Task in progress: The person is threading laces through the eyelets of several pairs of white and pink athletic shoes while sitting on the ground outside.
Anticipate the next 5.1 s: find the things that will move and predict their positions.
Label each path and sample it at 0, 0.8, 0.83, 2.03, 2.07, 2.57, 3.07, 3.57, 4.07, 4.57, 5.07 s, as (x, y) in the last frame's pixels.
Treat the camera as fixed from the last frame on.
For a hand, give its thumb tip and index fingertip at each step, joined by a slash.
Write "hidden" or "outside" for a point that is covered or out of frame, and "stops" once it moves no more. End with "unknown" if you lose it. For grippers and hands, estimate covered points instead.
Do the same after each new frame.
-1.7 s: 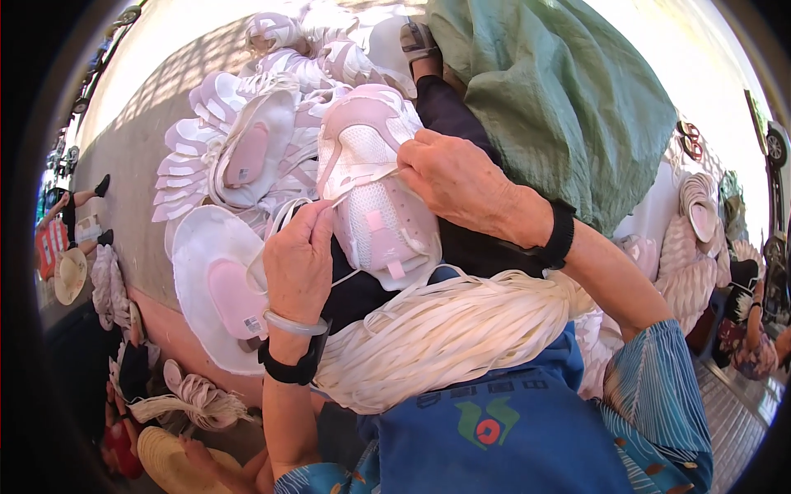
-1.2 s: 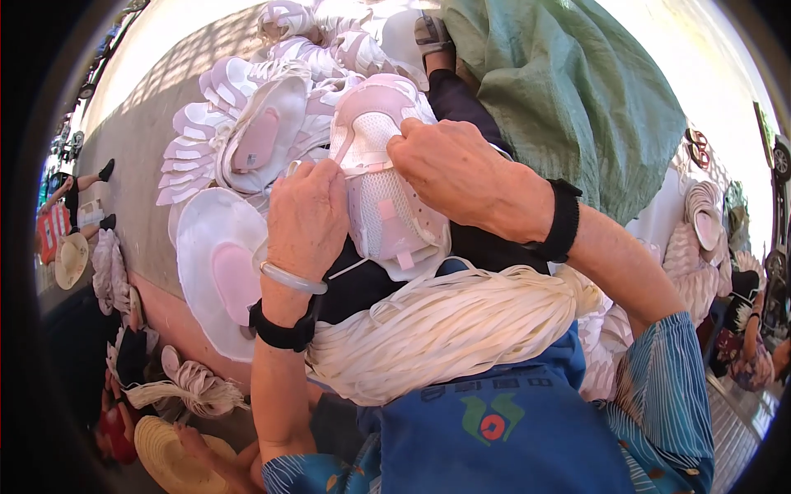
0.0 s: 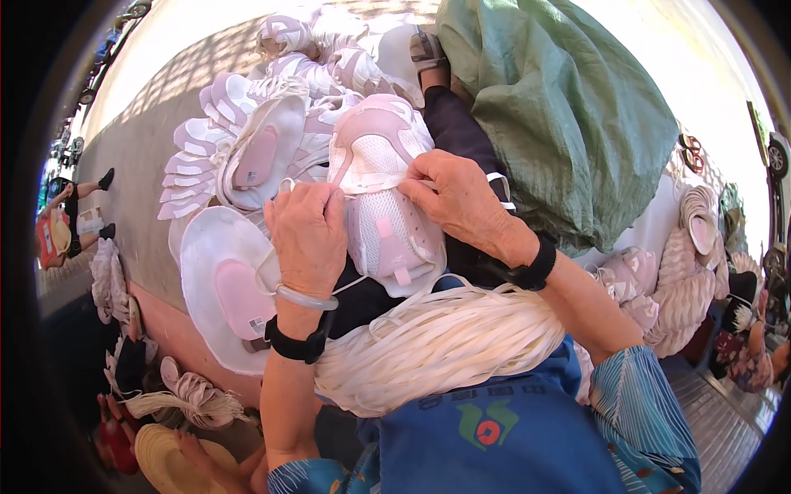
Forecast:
white and pink shoe upper: (383, 191) (386, 192) (384, 194) (397, 172) (397, 173) (385, 170) (381, 179) (382, 174) (382, 180) (372, 192) (382, 184)
flat white shoelace: (368, 186) (379, 186) (377, 188) (397, 178) (397, 179) (385, 180) (388, 192) (386, 187) (368, 191) (363, 198) (367, 184)
left hand: (337, 193)/(331, 195) (346, 193)/(337, 197) (346, 194)/(337, 198) (394, 188)/(372, 184) (395, 190)/(373, 186) (382, 193)/(370, 191) (391, 208)/(377, 202) (390, 202)/(384, 199) (360, 204)/(360, 197) (350, 201)/(351, 196) (348, 191)/(347, 182)
right hand: (407, 185)/(418, 186) (398, 202)/(414, 182) (398, 205)/(416, 180) (430, 202)/(424, 192) (429, 204)/(424, 196) (412, 200)/(410, 195) (416, 213)/(405, 195) (410, 206)/(407, 184) (391, 206)/(388, 196) (366, 288)/(362, 279) (377, 197)/(388, 194)

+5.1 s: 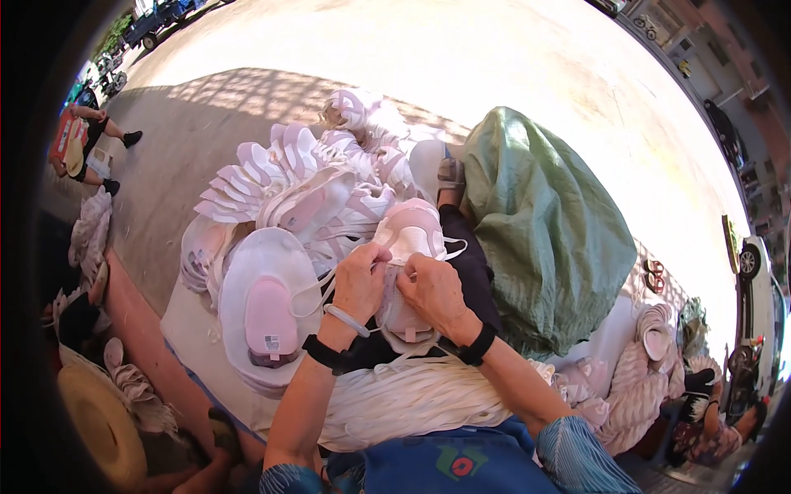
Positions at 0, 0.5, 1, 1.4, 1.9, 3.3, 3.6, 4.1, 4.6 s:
flat white shoelace: (398, 262) (402, 263) (393, 264) (393, 268) (383, 256) (387, 265) (386, 263) (382, 260) (403, 262)
left hand: (382, 263)/(384, 256) (388, 257)/(386, 248) (391, 292)/(381, 259) (377, 284)/(378, 267) (377, 271)/(373, 252) (372, 274)/(388, 258) (374, 273)/(386, 258) (377, 271)/(385, 257) (404, 318)/(390, 270)
right hand: (403, 274)/(411, 274) (400, 271)/(411, 276) (400, 269)/(408, 273) (394, 280)/(406, 279) (387, 266)/(404, 267) (401, 272)/(406, 273) (396, 269)/(403, 268) (397, 269)/(402, 270) (423, 305)/(439, 307)

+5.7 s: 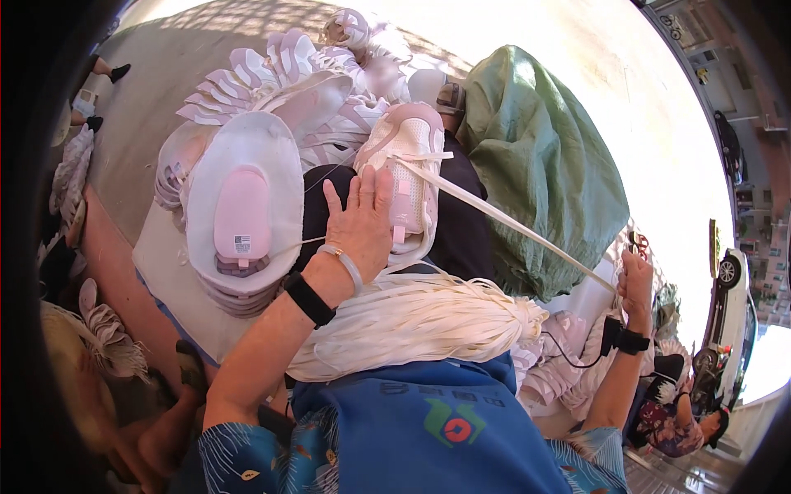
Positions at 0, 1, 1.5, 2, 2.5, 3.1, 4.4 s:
white and pink shoe upper: (403, 179) (393, 164) (401, 167) (396, 176) stops
flat white shoelace: (442, 185) (384, 166) (404, 165) (393, 171) (402, 189) (388, 228) (391, 193)
left hand: (385, 228)/(383, 171) (363, 156)/(363, 158) (375, 160)/(379, 162) (368, 165)/(368, 168) (394, 195)/(392, 234) (399, 204)/(400, 225) (270, 146)/(289, 145)
right hand: (625, 252)/(629, 270) (392, 193)/(394, 184) (406, 202)/(406, 203) (400, 225)/(406, 229) (418, 215)/(431, 221) (396, 310)/(401, 317) (469, 222)/(465, 200)

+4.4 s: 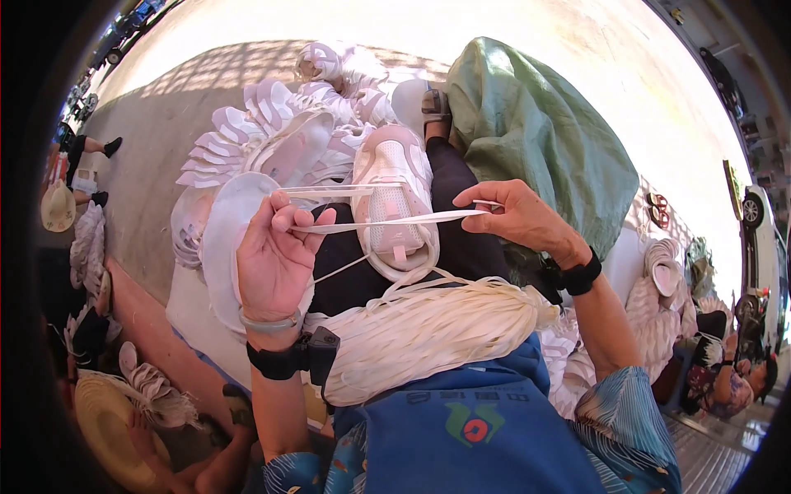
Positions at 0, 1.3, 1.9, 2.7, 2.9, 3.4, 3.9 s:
flat white shoelace: (383, 221) (364, 233) (398, 239) (373, 224) (391, 222) (384, 211) (410, 217)
left hand: (261, 204)/(277, 201) (303, 268)/(315, 315) (435, 317)/(421, 337) (355, 227)/(374, 224) (363, 214)/(378, 217) (383, 223)/(388, 236) (433, 246)/(438, 282)
right hand: (467, 231)/(461, 209) (617, 164)/(596, 183) (391, 233)/(393, 233) (374, 261)/(379, 279) (371, 291)/(373, 290) (388, 307)/(391, 299) (403, 214)/(394, 207)

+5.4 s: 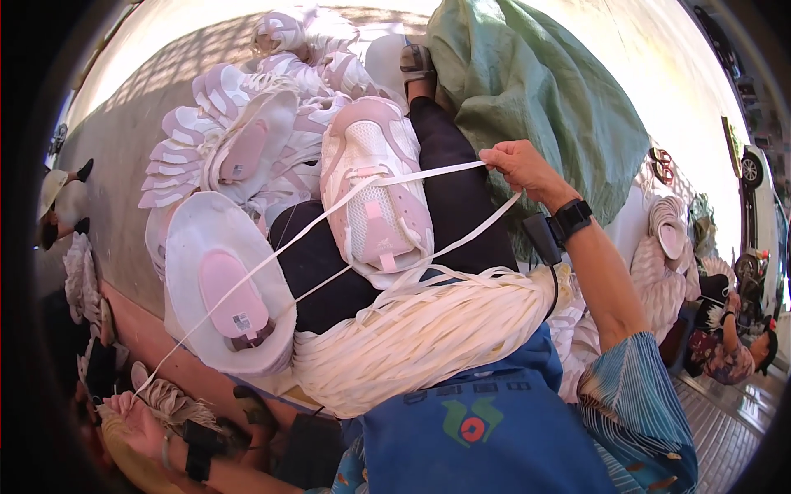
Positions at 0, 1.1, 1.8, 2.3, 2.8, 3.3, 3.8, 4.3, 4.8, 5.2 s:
left hand: (112, 417)/(106, 396) (323, 185)/(317, 185) (324, 212)/(327, 217) (326, 191)/(324, 193) (324, 191)/(320, 193) (338, 188)/(332, 185) (351, 216)/(331, 181) (335, 219)/(338, 193) (338, 213)/(339, 190) (349, 214)/(343, 188)
right hand: (484, 156)/(492, 171) (478, 209)/(480, 205) (442, 222)/(439, 216) (411, 160)/(409, 162) (408, 175)/(408, 178) (408, 186)/(415, 183) (393, 213)/(411, 180) (417, 212)/(399, 190) (412, 197)/(404, 180) (401, 204)/(401, 190)

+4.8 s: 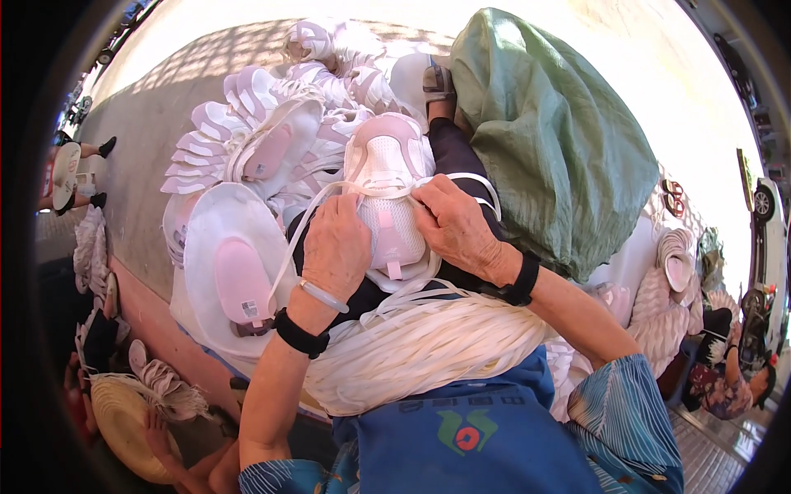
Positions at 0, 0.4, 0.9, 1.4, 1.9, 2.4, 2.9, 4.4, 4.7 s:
white and pink shoe upper: (391, 200) (385, 200) (371, 188) (387, 192) (389, 190) (389, 185) (386, 208) stops
flat white shoelace: (386, 191) (380, 187) (370, 189) (373, 185) (379, 191) (376, 189) (377, 213) (404, 249) (395, 250)
left hand: (352, 220)/(354, 199) (362, 222)/(358, 198) (368, 221)/(358, 195) (367, 209)/(362, 195) (363, 206)/(358, 194) (358, 205)/(353, 195) (345, 238)/(337, 238) (381, 264)/(410, 267) (402, 255)/(408, 262)
right hand: (422, 211)/(416, 195) (411, 218)/(412, 204) (382, 237)/(375, 226) (377, 206)/(378, 201) (386, 218)/(382, 206) (373, 212)/(369, 203) (396, 266)/(403, 262) (425, 347)/(427, 353) (408, 348)/(413, 338)

